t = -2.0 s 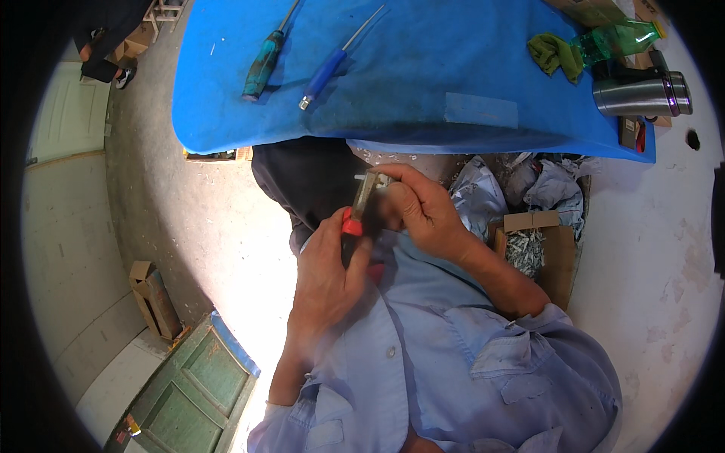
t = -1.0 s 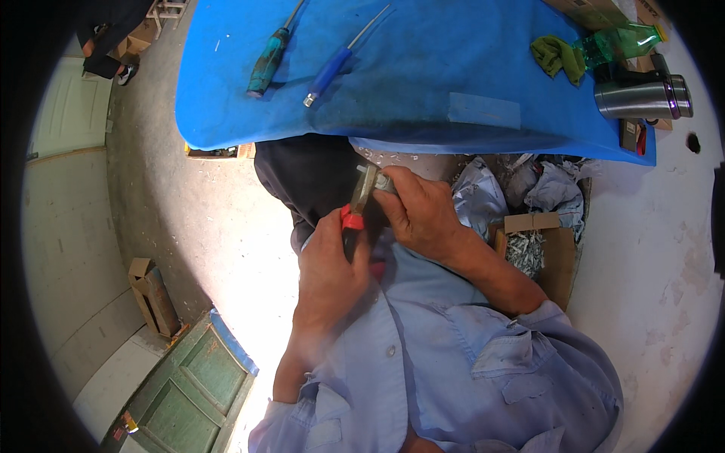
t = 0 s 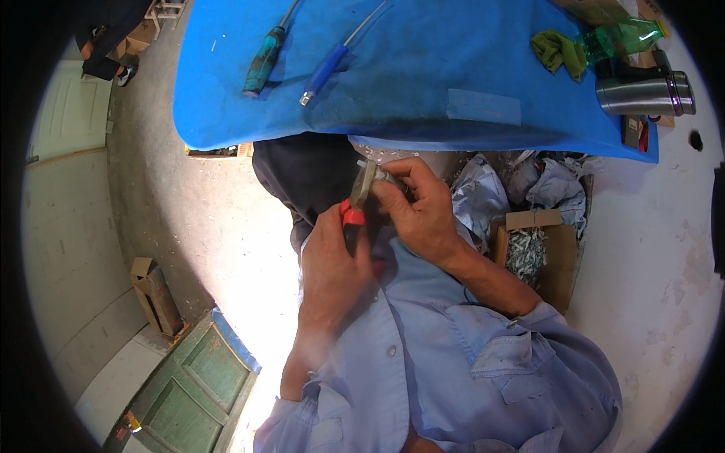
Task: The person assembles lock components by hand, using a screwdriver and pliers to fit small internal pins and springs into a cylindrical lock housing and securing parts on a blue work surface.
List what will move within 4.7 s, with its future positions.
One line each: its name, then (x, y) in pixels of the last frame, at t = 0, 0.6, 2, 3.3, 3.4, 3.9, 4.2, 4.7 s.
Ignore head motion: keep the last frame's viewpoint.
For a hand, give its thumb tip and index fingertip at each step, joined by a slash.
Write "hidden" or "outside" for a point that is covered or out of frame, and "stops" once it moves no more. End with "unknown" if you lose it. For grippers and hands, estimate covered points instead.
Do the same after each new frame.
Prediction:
red-handled pliers: (353, 215) (353, 219) (357, 224) (346, 220) (342, 219) (233, 175) (205, 115) (218, 79)
metal lock cylinder: (384, 176) (382, 182) (393, 171) (396, 167) (398, 165) (427, 124) (420, 79) (404, 71)
left hand: (358, 228)/(348, 207) (364, 231)/(353, 212) (365, 238)/(353, 209) (353, 232)/(336, 203) (351, 232)/(334, 204) (255, 189)/(240, 172) (223, 128)/(202, 118) (230, 93)/(207, 81)
right hand: (375, 188)/(383, 174) (375, 193)/(385, 176) (397, 174)/(382, 171) (403, 167)/(379, 159) (404, 168)/(380, 158) (414, 136)/(411, 114) (413, 86)/(409, 64) (406, 81)/(403, 65)

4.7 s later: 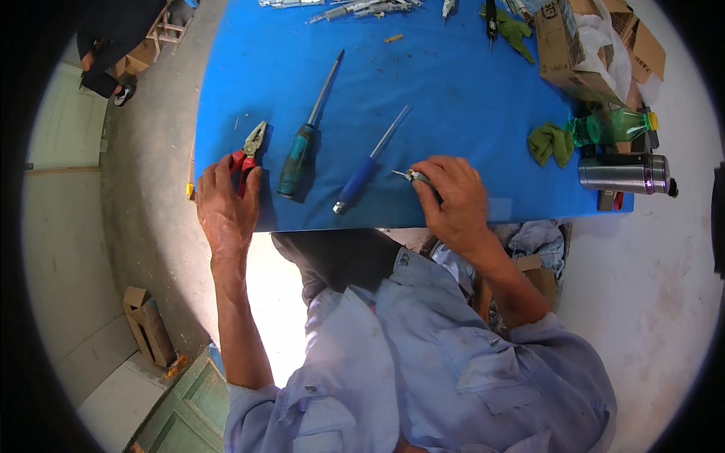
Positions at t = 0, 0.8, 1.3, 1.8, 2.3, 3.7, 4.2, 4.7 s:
green-handled screwdriver: (306, 133) (302, 137) (294, 194) (350, 203) (356, 201) (372, 199) (374, 198) (379, 197)
left hand: (254, 173)/(229, 157) (292, 180)/(276, 164) (214, 231)/(199, 190) (297, 214)/(263, 189) (321, 188)/(272, 182) (353, 208)/(319, 174) (356, 212)/(321, 172) (387, 210)/(347, 175)

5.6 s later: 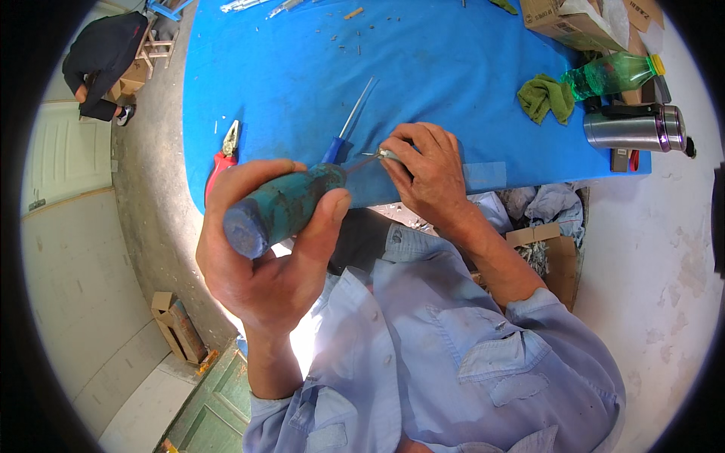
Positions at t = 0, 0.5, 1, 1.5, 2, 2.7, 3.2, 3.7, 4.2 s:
left hand: (338, 198)/(287, 171) (339, 185)/(291, 162) (349, 167)/(302, 145) (335, 172)/(284, 154) (339, 179)/(285, 158) (342, 182)/(290, 161) (344, 180)/(295, 161) (347, 182)/(297, 163) (352, 181)/(301, 162)

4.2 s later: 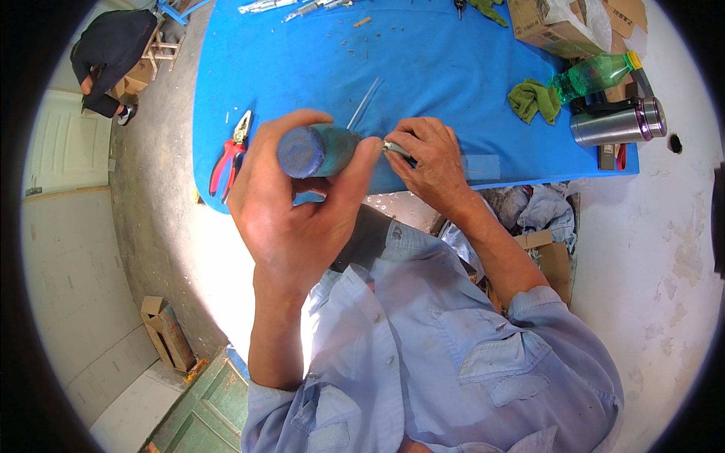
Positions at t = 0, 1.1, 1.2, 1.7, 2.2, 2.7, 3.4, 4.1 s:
green-handled screwdriver: (342, 147) (374, 123) (385, 110) (394, 111) (407, 112) (417, 103) (420, 98) (423, 99)
metal lock cylinder: (398, 148) (379, 160) (376, 162) (398, 143) stops
left hand: (368, 147)/(326, 124) (371, 134)/(338, 116) (351, 155)/(334, 141) (368, 151)/(373, 149) stops
right hand: (392, 155)/(393, 143) (360, 151)/(351, 112) (361, 144)/(362, 113) (367, 142)/(370, 115) (379, 140)/(378, 109) (388, 129)/(385, 101) (387, 124)/(387, 94) (394, 123)/(388, 96)

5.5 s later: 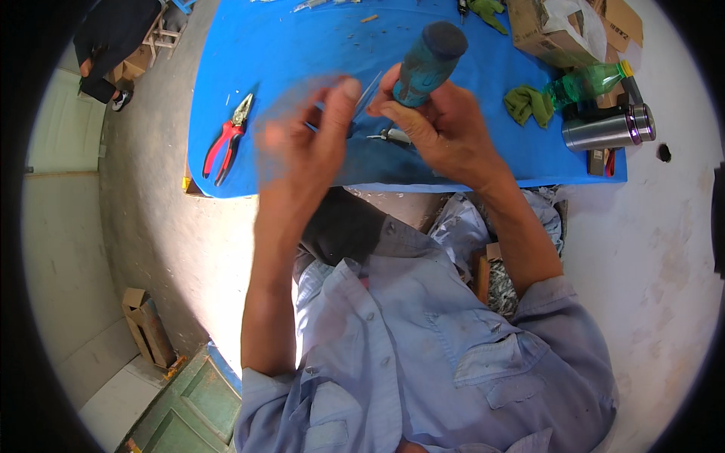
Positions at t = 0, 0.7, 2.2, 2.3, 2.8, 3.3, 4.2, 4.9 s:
red-handled pliers: (232, 131) (232, 131) (207, 119) (176, 94) (321, 61) (328, 32) hidden outside
green-handled screwdriver: (416, 86) (425, 67) (422, 87) (421, 84) (394, 91) (396, 91) (395, 90) (403, 80)
left hand: (356, 93)/(351, 82) (435, 88)/(442, 40) (199, 134)/(216, 134) (165, 115)/(199, 98) (325, 120)/(262, 29) (283, 90)/(275, 9) unknown
right hand: (381, 114)/(385, 87) (368, 118)/(372, 76) (355, 82)/(388, 100) (355, 83)/(390, 101) (337, 94)/(355, 95) (341, 96)/(374, 105) (338, 97)/(365, 103) (349, 84)/(381, 99)

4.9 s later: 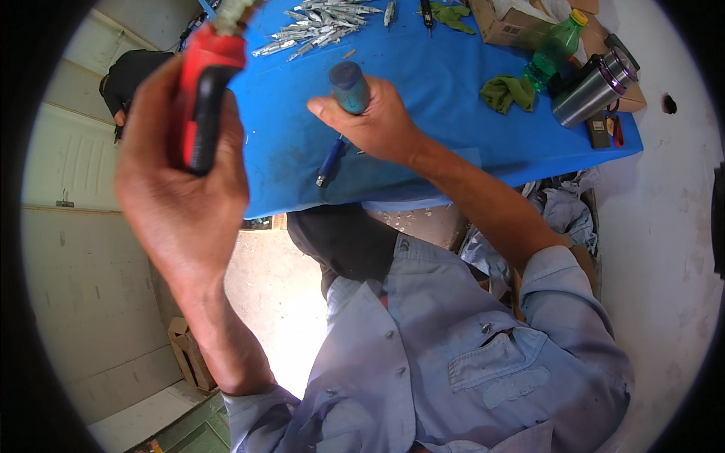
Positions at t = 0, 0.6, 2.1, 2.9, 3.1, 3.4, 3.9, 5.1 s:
red-handled pliers: (213, 57) (222, 55) (282, 177) stops
green-handled screwdriver: (352, 97) (368, 87) (418, 89) (395, 116) (393, 113) (389, 113) (388, 111) (370, 112)
left hand: (223, 97)/(194, 65) (232, 108)/(213, 66) (295, 189)/(270, 177) stops
right hand: (312, 110)/(339, 116) (323, 93)/(342, 103) (377, 88)/(396, 96) (354, 118)/(374, 121) (351, 117)/(370, 119) (346, 116)/(365, 118) (348, 114)/(366, 118) (322, 124)/(344, 125)

